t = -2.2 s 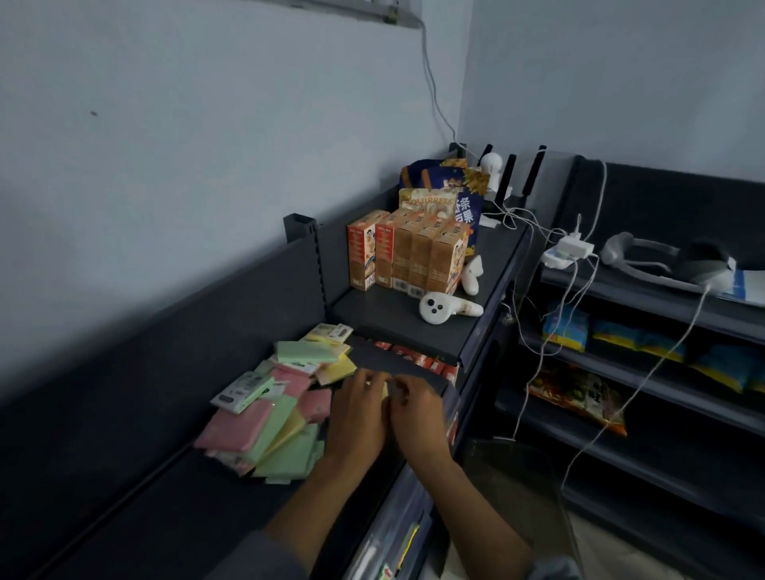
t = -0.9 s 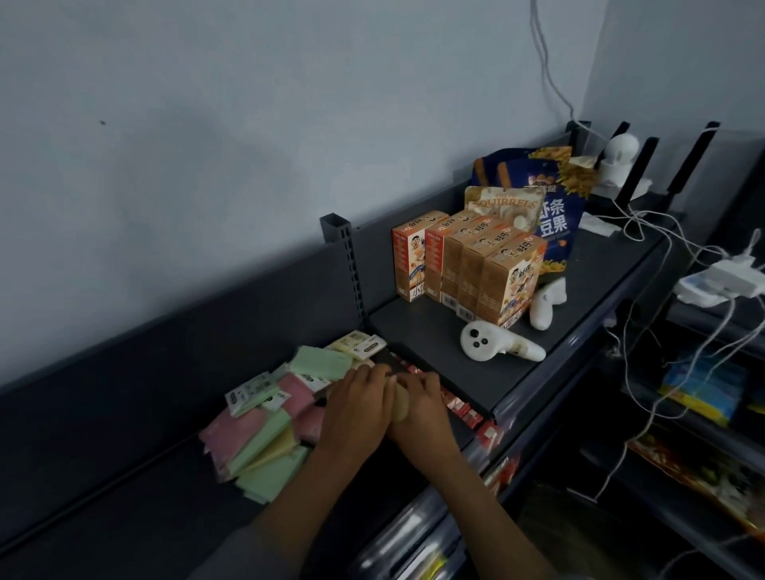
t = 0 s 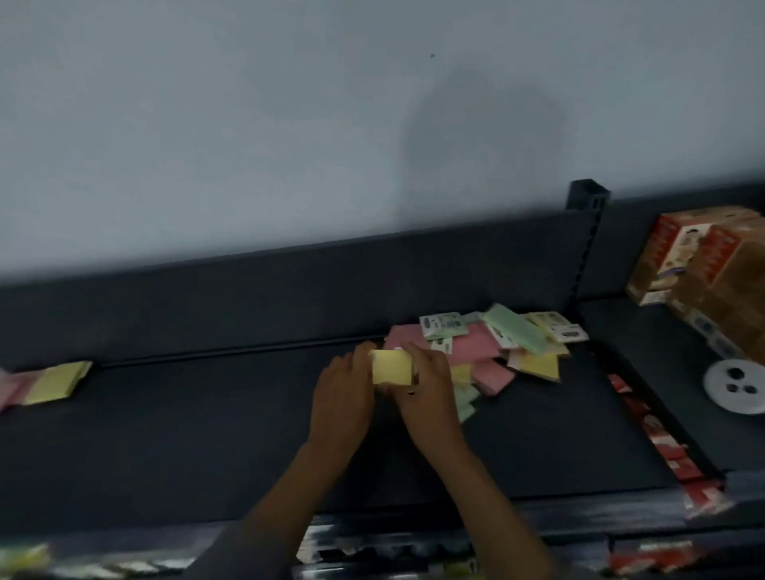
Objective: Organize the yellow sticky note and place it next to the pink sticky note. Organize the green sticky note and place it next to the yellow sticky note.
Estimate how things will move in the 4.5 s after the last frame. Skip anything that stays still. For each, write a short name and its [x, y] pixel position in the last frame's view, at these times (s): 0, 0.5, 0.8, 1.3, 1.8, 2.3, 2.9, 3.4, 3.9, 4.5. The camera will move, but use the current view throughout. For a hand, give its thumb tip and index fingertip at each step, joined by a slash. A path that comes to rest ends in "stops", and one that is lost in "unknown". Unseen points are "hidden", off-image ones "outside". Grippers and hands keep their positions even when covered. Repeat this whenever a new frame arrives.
yellow sticky note pad: [392, 367] [230, 397] [105, 430] outside outside outside [33, 377] [19, 383] [4, 377] [12, 382]
left hand: [364, 388]/[369, 353] [202, 407]/[214, 392] [94, 453]/[88, 426] outside outside outside [15, 393]/[27, 377] [4, 398]/[15, 387] [26, 397]/[34, 384] [167, 416]/[181, 404]
right hand: [389, 386]/[403, 344] [242, 417]/[245, 368] [108, 451]/[115, 400] outside outside outside [50, 394]/[57, 368] [44, 400]/[52, 376] [60, 405]/[76, 383] [187, 428]/[196, 415]

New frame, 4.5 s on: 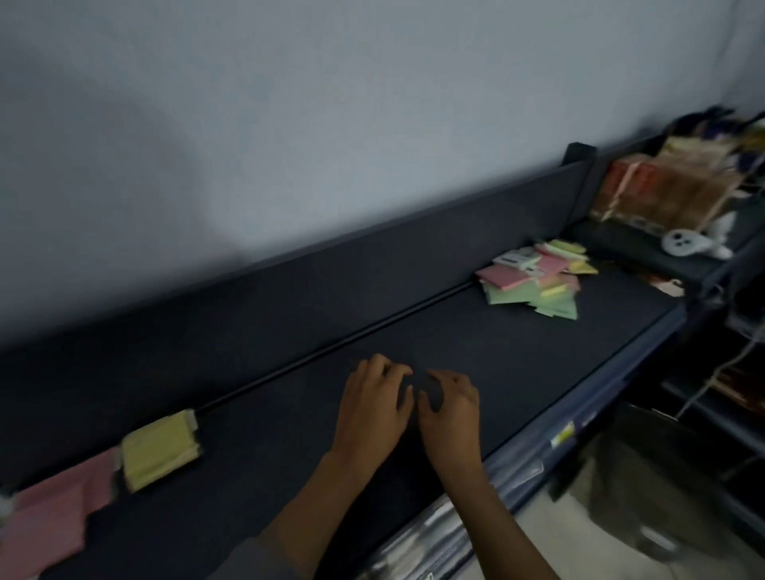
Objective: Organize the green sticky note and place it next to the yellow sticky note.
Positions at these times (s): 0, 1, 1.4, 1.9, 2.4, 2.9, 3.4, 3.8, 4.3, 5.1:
long green sticky note pad: [559, 251] [559, 251] [559, 251] [559, 251] [559, 251] [556, 246] [590, 220] [588, 229] [568, 239] [512, 282]
left hand: [409, 386]/[406, 374] [620, 350]/[621, 335] [621, 319]/[624, 301] [607, 289]/[611, 275] [570, 261]/[568, 243] [562, 256]/[554, 243] [584, 226]/[579, 218] [579, 235]/[588, 223] [561, 243]/[565, 233] [504, 277]/[499, 266]
right hand: [422, 392]/[420, 379] [638, 367]/[628, 351] [644, 324]/[645, 307] [622, 295]/[618, 285] [592, 265]/[585, 254] [579, 260]/[571, 252] [629, 207]/[605, 210] [610, 223]/[600, 212] [591, 234]/[592, 213] [530, 259]/[527, 250]

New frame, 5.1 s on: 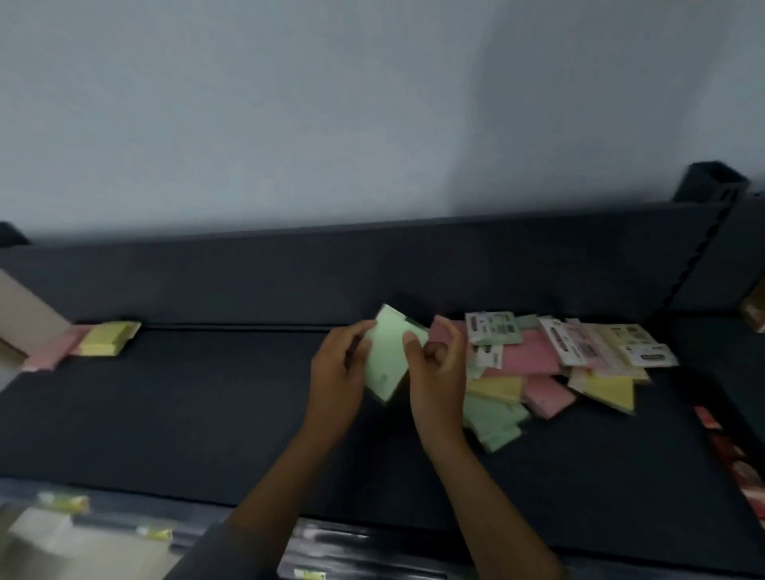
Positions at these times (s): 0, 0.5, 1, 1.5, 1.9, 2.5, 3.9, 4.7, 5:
long green sticky note pad: [391, 352] [209, 391] [87, 408] [104, 387] [145, 343] [182, 339] stops
left hand: [365, 340]/[371, 323] [153, 388]/[163, 370] [10, 454]/[2, 420] [30, 433]/[20, 398] [77, 374]/[74, 345] [115, 359]/[115, 329] [123, 365]/[139, 338] [145, 371]/[167, 352] [167, 389]/[190, 370]
right hand: [411, 334]/[429, 319] [218, 381]/[221, 375] [73, 414]/[106, 383] [84, 399]/[114, 370] [130, 349]/[156, 327] [167, 343]/[189, 323] [174, 340]/[176, 338] [179, 369]/[169, 365] [201, 398]/[211, 385]

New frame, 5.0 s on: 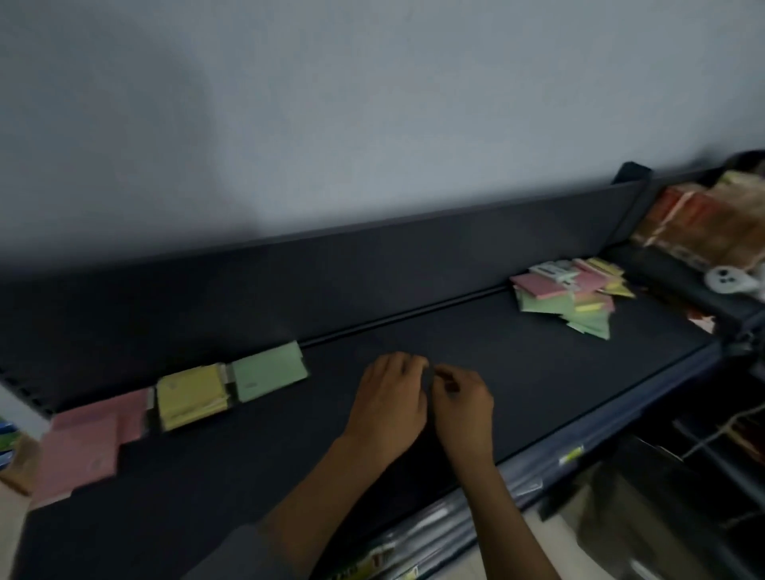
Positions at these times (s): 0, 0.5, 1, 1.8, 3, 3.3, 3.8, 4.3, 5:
green sticky note pad: [555, 270] [555, 270] [555, 270] [555, 270] [559, 273] [559, 256] [570, 242] [545, 271] [542, 309]
left hand: [417, 381]/[426, 356] [546, 380]/[547, 360] [635, 380]/[639, 364] [657, 342]/[656, 324] [578, 276]/[564, 262] [561, 260]/[565, 244] [562, 236]/[563, 234] [553, 260]/[535, 254] [545, 285]/[543, 293]
right hand: [442, 380]/[435, 368] [551, 389]/[548, 377] [632, 392]/[622, 381] [676, 347]/[681, 332] [578, 277]/[565, 263] [578, 254]/[574, 246] [593, 236]/[595, 221] [572, 268]/[575, 253] [561, 275]/[553, 290]

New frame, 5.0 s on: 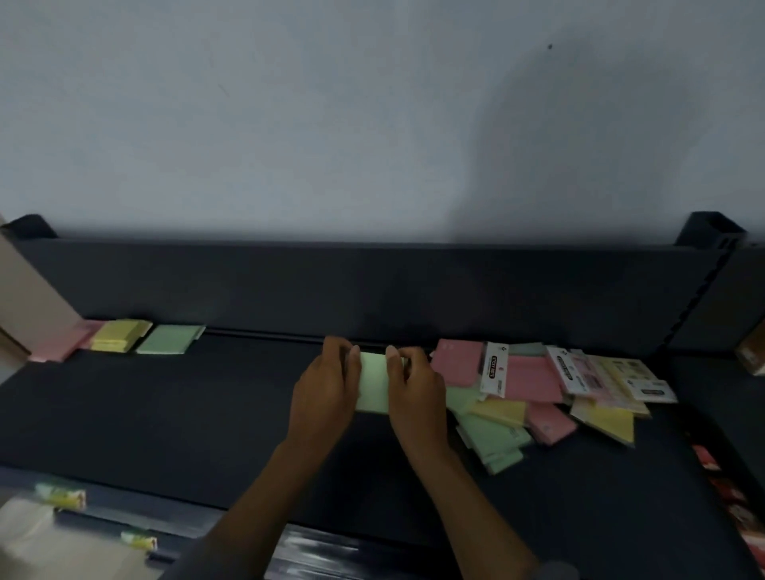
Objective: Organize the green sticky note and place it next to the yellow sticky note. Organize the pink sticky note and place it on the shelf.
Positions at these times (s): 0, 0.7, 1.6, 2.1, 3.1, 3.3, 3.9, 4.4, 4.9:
green sticky note pad: [374, 383] [236, 387] [143, 353] [169, 343] [181, 337] [186, 342] [178, 338] stops
left hand: [355, 352]/[351, 360] [195, 363]/[194, 362] [86, 373]/[92, 349] [110, 363]/[116, 336] [112, 365]/[130, 347] [117, 372]/[136, 354] [68, 347]/[75, 360] [92, 361]/[99, 369] [156, 391]/[159, 399]
right hand: [394, 348]/[388, 364] [248, 357]/[247, 374] [135, 360]/[128, 345] [168, 343]/[176, 334] [172, 335]/[186, 329] [167, 340]/[183, 333] [131, 343]/[128, 336] [156, 367]/[159, 360] [214, 408]/[218, 399]

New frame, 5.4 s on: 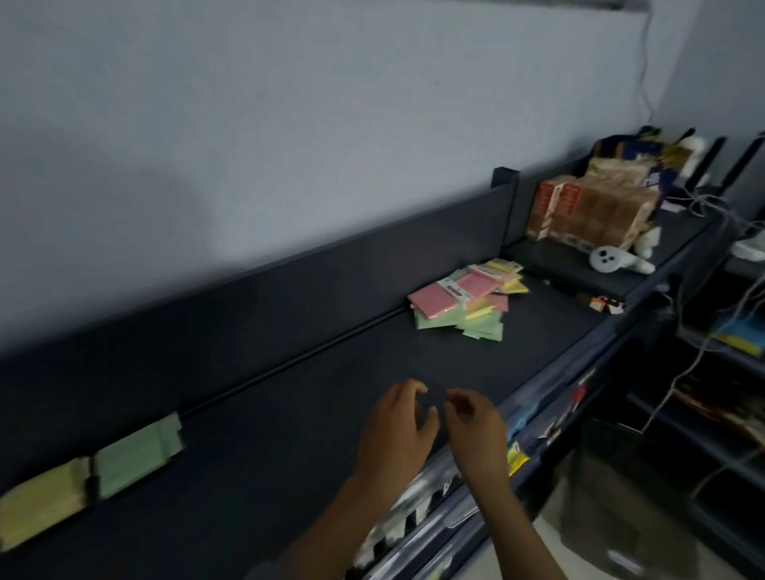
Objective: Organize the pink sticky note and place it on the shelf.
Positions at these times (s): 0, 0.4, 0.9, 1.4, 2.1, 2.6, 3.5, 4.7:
pink sticky note pack: [433, 300] [433, 300] [433, 300] [445, 298] [447, 300] [457, 283] [409, 319] outside
left hand: [434, 405]/[428, 387] [502, 383]/[500, 366] [484, 336]/[490, 327] [462, 305]/[445, 285] [471, 296]/[445, 276] [491, 285]/[437, 264] [389, 311]/[398, 319] outside
right hand: [448, 405]/[447, 394] [502, 392]/[502, 380] [532, 357]/[521, 344] [482, 299]/[476, 289] [466, 292]/[464, 284] [484, 274]/[479, 273] [438, 293]/[436, 307] [155, 543]/[131, 532]

